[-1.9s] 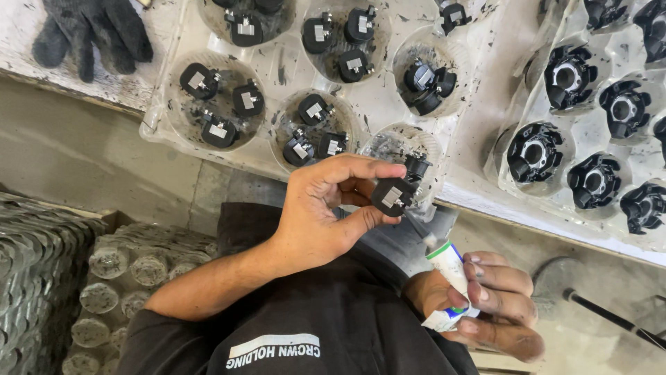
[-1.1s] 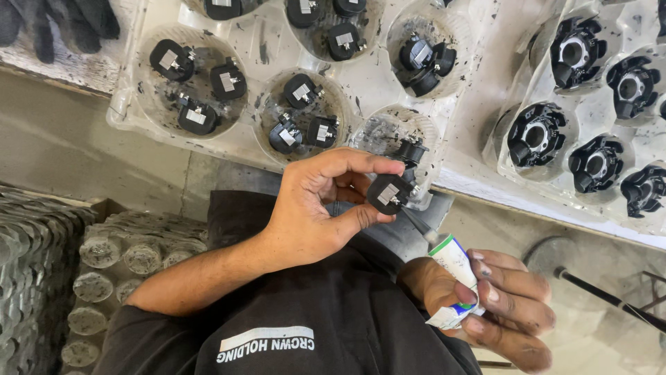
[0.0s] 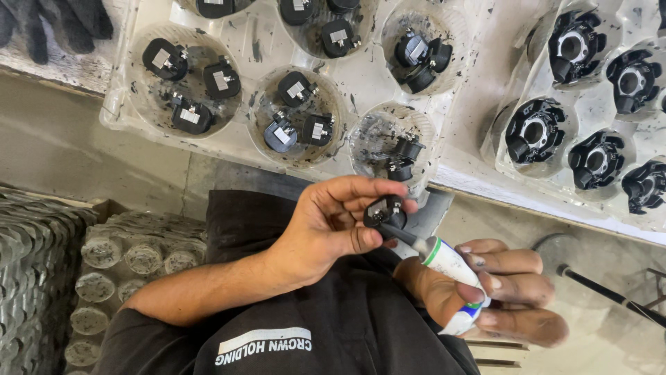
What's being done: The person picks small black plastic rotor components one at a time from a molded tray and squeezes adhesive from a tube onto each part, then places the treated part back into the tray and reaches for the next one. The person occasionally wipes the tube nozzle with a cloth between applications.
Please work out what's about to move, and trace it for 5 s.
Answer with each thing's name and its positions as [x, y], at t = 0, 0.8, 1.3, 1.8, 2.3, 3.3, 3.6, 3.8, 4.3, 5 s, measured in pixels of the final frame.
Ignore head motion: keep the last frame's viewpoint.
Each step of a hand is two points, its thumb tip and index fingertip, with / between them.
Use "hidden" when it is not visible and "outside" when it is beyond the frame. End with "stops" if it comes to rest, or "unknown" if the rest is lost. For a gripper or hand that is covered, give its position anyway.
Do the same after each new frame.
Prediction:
white adhesive tube with nozzle: [452, 265] [469, 186] [477, 203] [453, 235] [418, 258] [420, 266] [450, 266] [488, 266] [502, 261] [562, 192]
small black rotor component: [385, 214] [351, 208] [347, 201] [356, 185] [366, 207] [366, 209] [364, 209] [379, 159] hidden hidden
small black rotor component: [400, 171] [400, 171] [400, 171] [400, 171] [400, 171] [400, 171] [400, 171] [400, 171] [400, 171] [402, 145]
left hand: [380, 240]/[399, 191] [345, 229]/[352, 180] [343, 221]/[348, 175] [337, 194]/[364, 167] [342, 208]/[385, 194] [342, 210]/[381, 201] [359, 225]/[376, 185] [376, 184]/[390, 141] [365, 141]/[377, 125] [405, 159]/[440, 152]
right hand: [479, 294]/[501, 310] [504, 198]/[497, 161] [508, 201]/[505, 181] [456, 267]/[487, 256] [396, 297]/[438, 285] [416, 303]/[449, 299] [455, 323]/[490, 298] [485, 327]/[523, 305] [510, 309]/[539, 296] [575, 209]/[597, 191]

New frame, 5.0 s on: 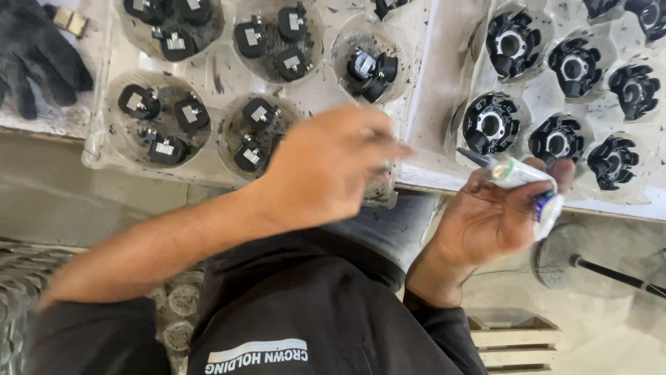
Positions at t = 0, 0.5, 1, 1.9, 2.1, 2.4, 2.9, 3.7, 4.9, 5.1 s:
white adhesive tube with nozzle: [523, 177] [453, 172] [443, 220] [442, 220] [442, 219] [443, 220] [445, 214] [438, 227] [580, 225] [572, 216]
small black rotor component: [361, 153] [356, 132] [360, 159] [371, 160] [370, 161] [369, 160] [369, 169] [373, 187] [349, 188] [349, 186]
left hand: [369, 164]/[396, 153] [363, 159]/[346, 97] [355, 173]/[361, 138] [368, 178]/[376, 138] [369, 179]/[375, 137] [366, 178]/[373, 137] [371, 194]/[375, 144] [360, 200]/[378, 165] [336, 175]/[346, 177] [339, 171]/[362, 181]
right hand: [536, 191]/[556, 172] [470, 182]/[474, 175] [457, 243]/[486, 250] [440, 248]/[485, 253] [433, 264]/[485, 258] [436, 264]/[485, 259] [453, 249]/[494, 246] [438, 265]/[476, 264] [578, 240]/[614, 231] [562, 233]/[594, 207]

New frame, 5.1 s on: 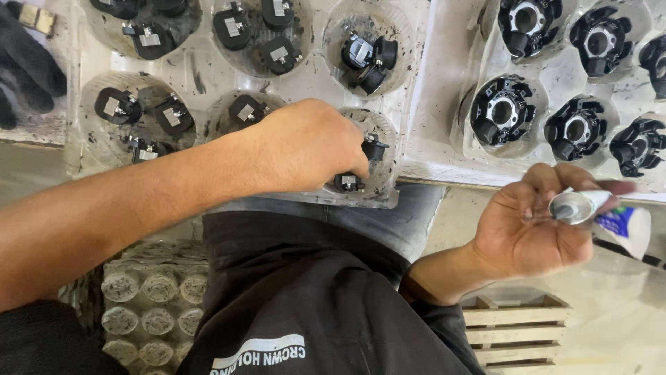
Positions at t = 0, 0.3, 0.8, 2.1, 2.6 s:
white adhesive tube with nozzle: [591, 206] [544, 178] [515, 186] [433, 258] [434, 263]
small black rotor component: [373, 149] hidden hidden [364, 189] [371, 196]
left hand: [338, 165]/[362, 175] [360, 175]/[365, 155] [385, 160]/[378, 145] [370, 203]/[362, 166] [374, 210]/[372, 172]
right hand: [579, 226]/[616, 197] [535, 190]/[554, 168] [517, 193]/[528, 164] [436, 284]/[470, 291] [437, 295]/[477, 300]

